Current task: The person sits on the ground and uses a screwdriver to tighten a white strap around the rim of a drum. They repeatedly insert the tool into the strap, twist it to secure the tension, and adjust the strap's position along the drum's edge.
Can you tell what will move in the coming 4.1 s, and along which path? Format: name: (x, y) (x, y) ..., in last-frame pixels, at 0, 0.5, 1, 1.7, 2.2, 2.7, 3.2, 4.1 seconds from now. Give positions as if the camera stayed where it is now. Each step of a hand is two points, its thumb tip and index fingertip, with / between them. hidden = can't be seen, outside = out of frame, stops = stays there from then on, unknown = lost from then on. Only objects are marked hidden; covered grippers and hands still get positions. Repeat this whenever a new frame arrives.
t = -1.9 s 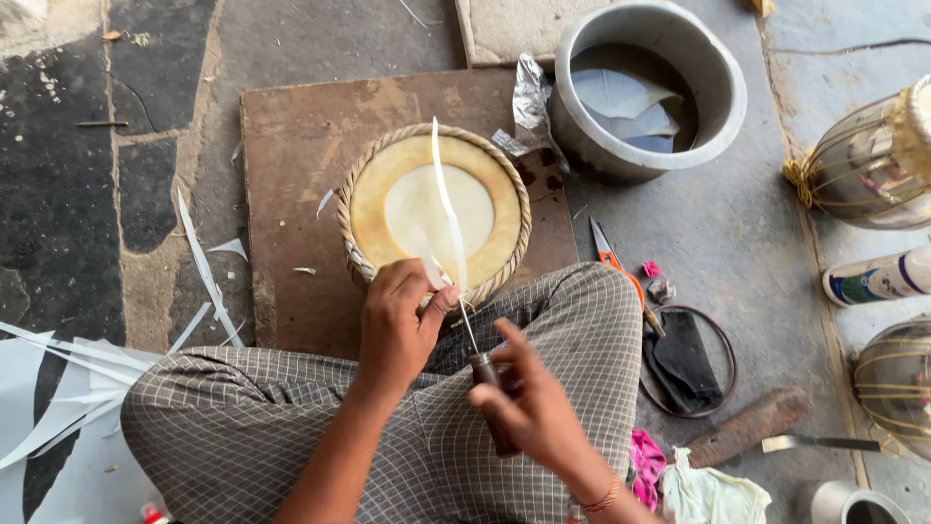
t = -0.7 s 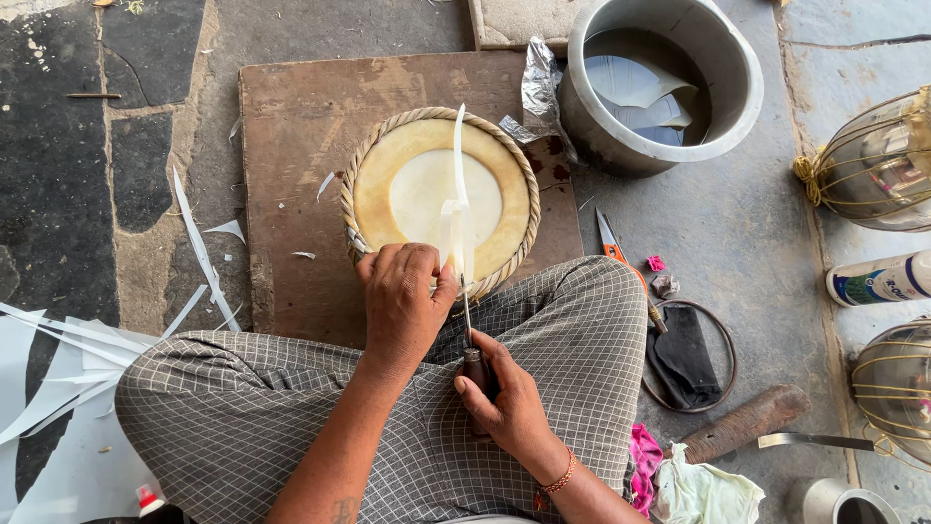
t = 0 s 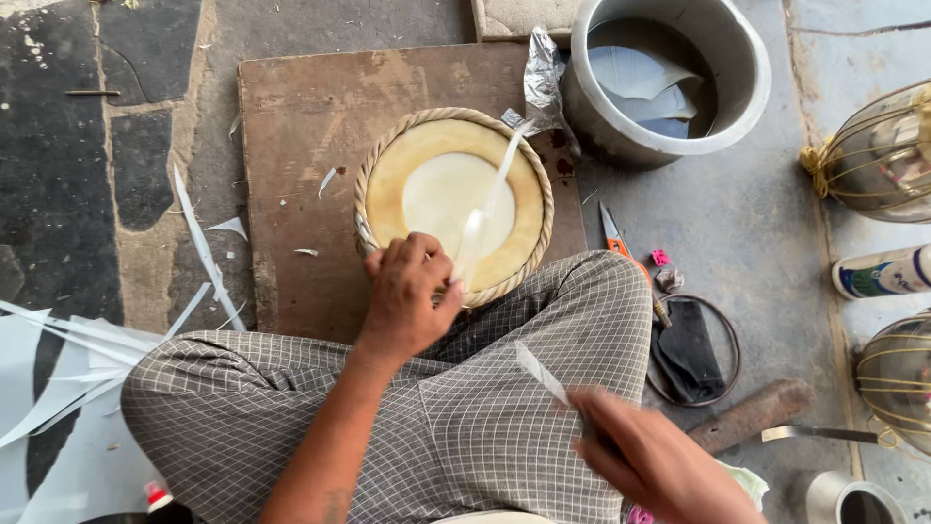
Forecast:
wooden-handled screwdriver: (585, 419) (512, 493) (512, 493) (512, 493) (576, 473) (522, 236) (496, 274) (535, 385)
white strap: (471, 237) (467, 239) (486, 328) (477, 318) stops
left hand: (463, 286)/(452, 277) (452, 275)/(444, 264) (454, 260)/(453, 247) (464, 314)/(456, 296) (472, 322)/(461, 299) (476, 322)/(467, 306) (481, 320)/(469, 300) (486, 310)/(472, 288)
right hand: (564, 439)/(551, 389) (460, 314)/(466, 294) (578, 352)/(564, 373) (514, 367)/(523, 359) (609, 502)/(592, 454) (613, 243)/(626, 203) (515, 320)/(529, 296) (547, 396)/(538, 358)

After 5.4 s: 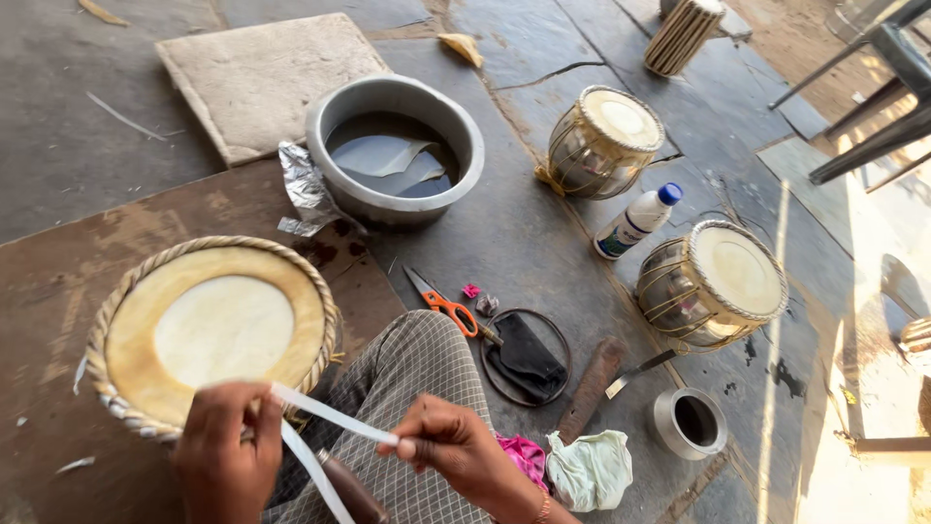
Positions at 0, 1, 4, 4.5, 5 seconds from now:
wooden-handled screwdriver: (346, 483) (356, 470) hidden hidden (394, 522)
white strap: (327, 413) (271, 414) (337, 414) (337, 414) (328, 406)
left hand: (280, 398)/(264, 395) (252, 399)/(235, 405) (315, 403)/(300, 389) (304, 395)/(293, 374) (275, 370)/(257, 373)
right hand: (396, 445)/(386, 446) (350, 504)/(345, 436) (441, 485)/(435, 516) unknown

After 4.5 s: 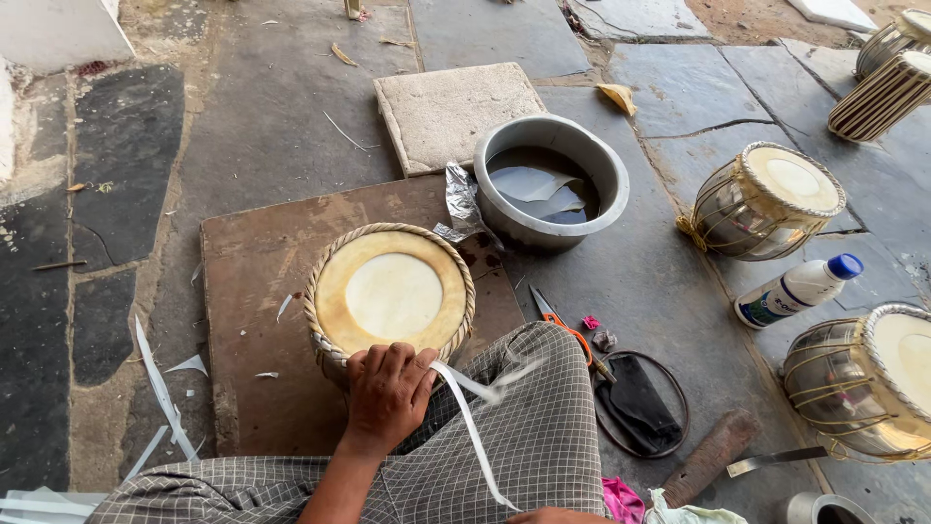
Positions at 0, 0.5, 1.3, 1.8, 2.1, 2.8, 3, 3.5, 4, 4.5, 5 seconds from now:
drum with braided rim: (390, 301) (381, 301) (357, 283) (352, 279) (351, 278) (359, 272) (357, 273) (371, 280) (391, 299) stops
wooden-handled screwdriver: hidden (492, 510) (418, 309) (421, 297) (412, 293) (391, 280) (397, 286) (431, 345) (433, 371) (435, 403) (435, 403)
white strap: (460, 396) (458, 387) (332, 207) (327, 197) (318, 193) (313, 196) (332, 210) (347, 213) (441, 346) (479, 364) (399, 343)
left hand: (437, 374)/(433, 353) (420, 346)/(405, 345) (345, 255)/(337, 250) (382, 259)/(342, 251) (379, 253)/(338, 247) (380, 248)/(354, 249) (365, 244)/(350, 247) (390, 278)/(379, 278) (427, 344)/(425, 342) (433, 340)/(424, 344) (441, 352)/(432, 341)

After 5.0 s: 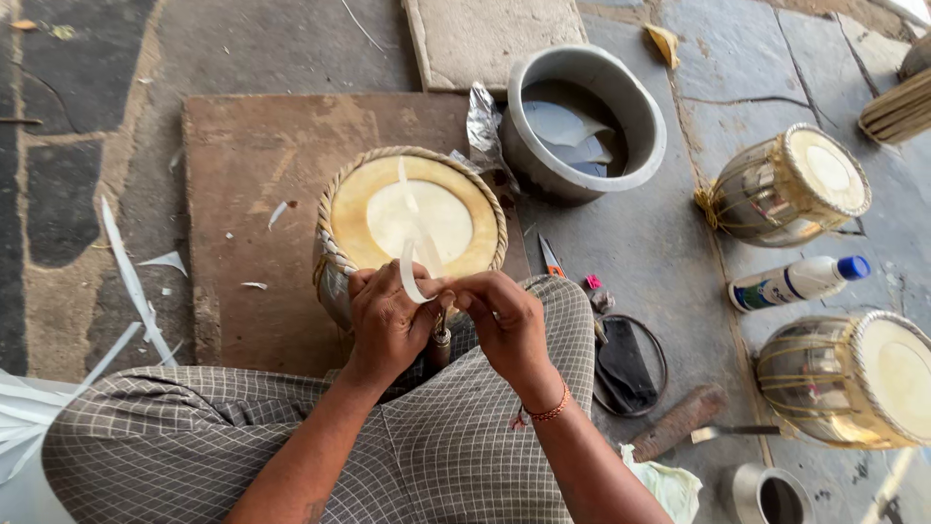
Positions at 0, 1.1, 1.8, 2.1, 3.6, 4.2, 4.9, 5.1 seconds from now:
drum with braided rim: (413, 230) (412, 230) (400, 203) (391, 200) (372, 197) (384, 199) stops
wooden-handled screwdriver: (441, 344) (441, 344) (437, 283) (434, 261) hidden hidden (511, 362) (484, 286)
white strap: (415, 277) (425, 277) (398, 143) (398, 131) (399, 223) (411, 252) (423, 239) (423, 239)
left hand: (455, 293)/(447, 279) (456, 295)/(441, 290) (434, 194)/(421, 185) (421, 191)/(410, 168) (382, 203)/(369, 192) (401, 216)/(386, 199) (414, 213)/(392, 188) (432, 223)/(397, 191)
right hand: (462, 295)/(461, 281) (454, 297)/(459, 267) (429, 299)/(425, 258) (450, 290)/(441, 255) (427, 308)/(443, 309) (416, 377)/(429, 364) (524, 394)/(508, 363) (482, 311)/(487, 265)

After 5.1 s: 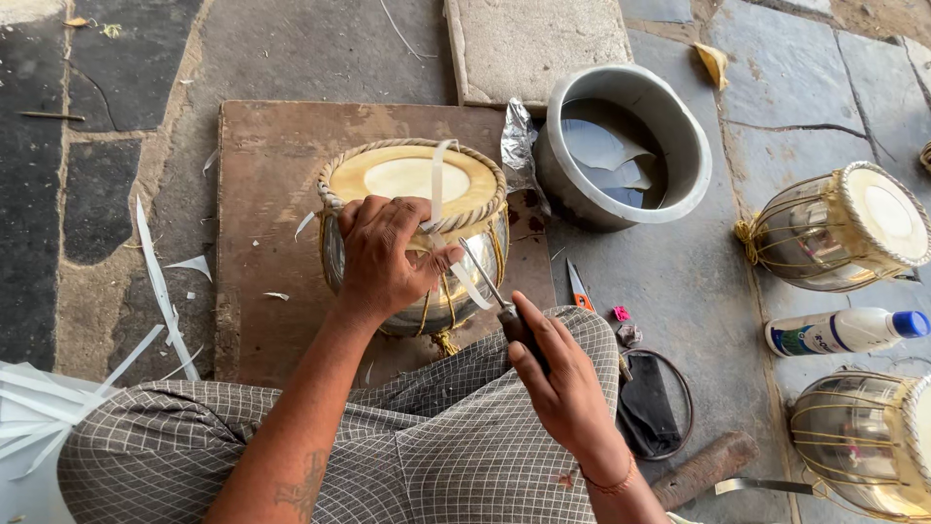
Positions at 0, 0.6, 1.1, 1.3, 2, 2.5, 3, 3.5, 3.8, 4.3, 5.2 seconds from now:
drum with braided rim: (416, 226) (420, 223) (414, 220) (412, 222) (429, 245) (424, 246) (422, 241) (421, 238) (420, 240) (414, 238) (384, 234)
wooden-handled screwdriver: (515, 323) (517, 321) (502, 304) (478, 308) (475, 372) (475, 372) (475, 372) (475, 372) (475, 372) (460, 345) (471, 486)
white strap: (460, 271) (460, 271) (460, 271) (460, 271) (501, 260) (529, 338) (460, 280) (458, 281) (423, 274) (434, 293) (426, 275)
left hand: (464, 250)/(430, 214) (489, 259)/(448, 221) (472, 245)/(423, 226) (461, 242)/(420, 231) (463, 297)/(463, 296) (451, 280)/(440, 274) (475, 310)/(454, 274) (467, 301)/(458, 275) (451, 282)/(445, 272) (441, 255)/(425, 259) (410, 237)/(402, 218)
right hand: (510, 349)/(518, 298) (512, 350)/(527, 299) (500, 321)/(499, 279) (473, 327)/(477, 288) (504, 311)/(471, 337) (570, 371)/(556, 364) (471, 292)/(469, 278) (465, 288)/(488, 264) (476, 302)/(489, 289) (444, 366)/(451, 339) (475, 503)/(466, 472)

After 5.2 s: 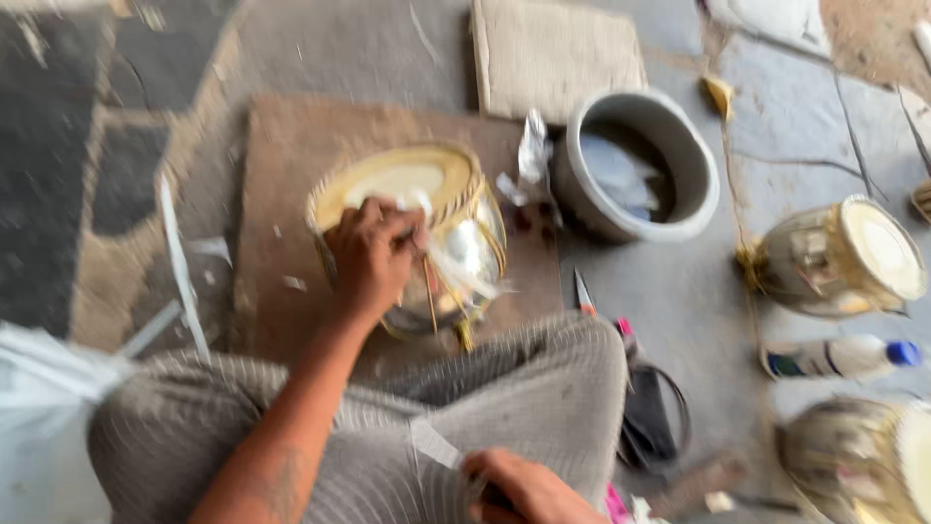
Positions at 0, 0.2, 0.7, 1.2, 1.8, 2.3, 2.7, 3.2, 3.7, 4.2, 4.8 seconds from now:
drum with braided rim: (407, 230) (423, 233) (447, 236) (443, 222) (453, 260) (444, 267) (445, 270) (448, 262) stops
wooden-handled screwdriver: (477, 480) hidden hidden hidden outside (624, 304) (525, 276) (479, 261) (468, 265) (466, 277) (463, 261)
white strap: (451, 269) (472, 296) (483, 337) (492, 316) (475, 429) (475, 429) (475, 429) (475, 429) (475, 429) (475, 429) (451, 380)
left hand: (433, 235)/(428, 216) (450, 274)/(450, 254) (472, 286)/(466, 265) (466, 260)/(463, 257) (465, 356)/(465, 323) (455, 323)/(455, 315) (457, 342)/(466, 316) (451, 317)/(449, 308) (458, 372)/(436, 373) (442, 375)/(432, 385) (443, 390)/(437, 399)
right hand: (479, 498)/(471, 467) (498, 446)/(489, 438) (475, 326)/(493, 334) (517, 357)/(525, 377) outside (651, 281)/(647, 253) (567, 232)/(547, 220) (452, 246)/(479, 212) (470, 285)/(499, 237) (466, 295)/(480, 262) (434, 413)/(431, 404)

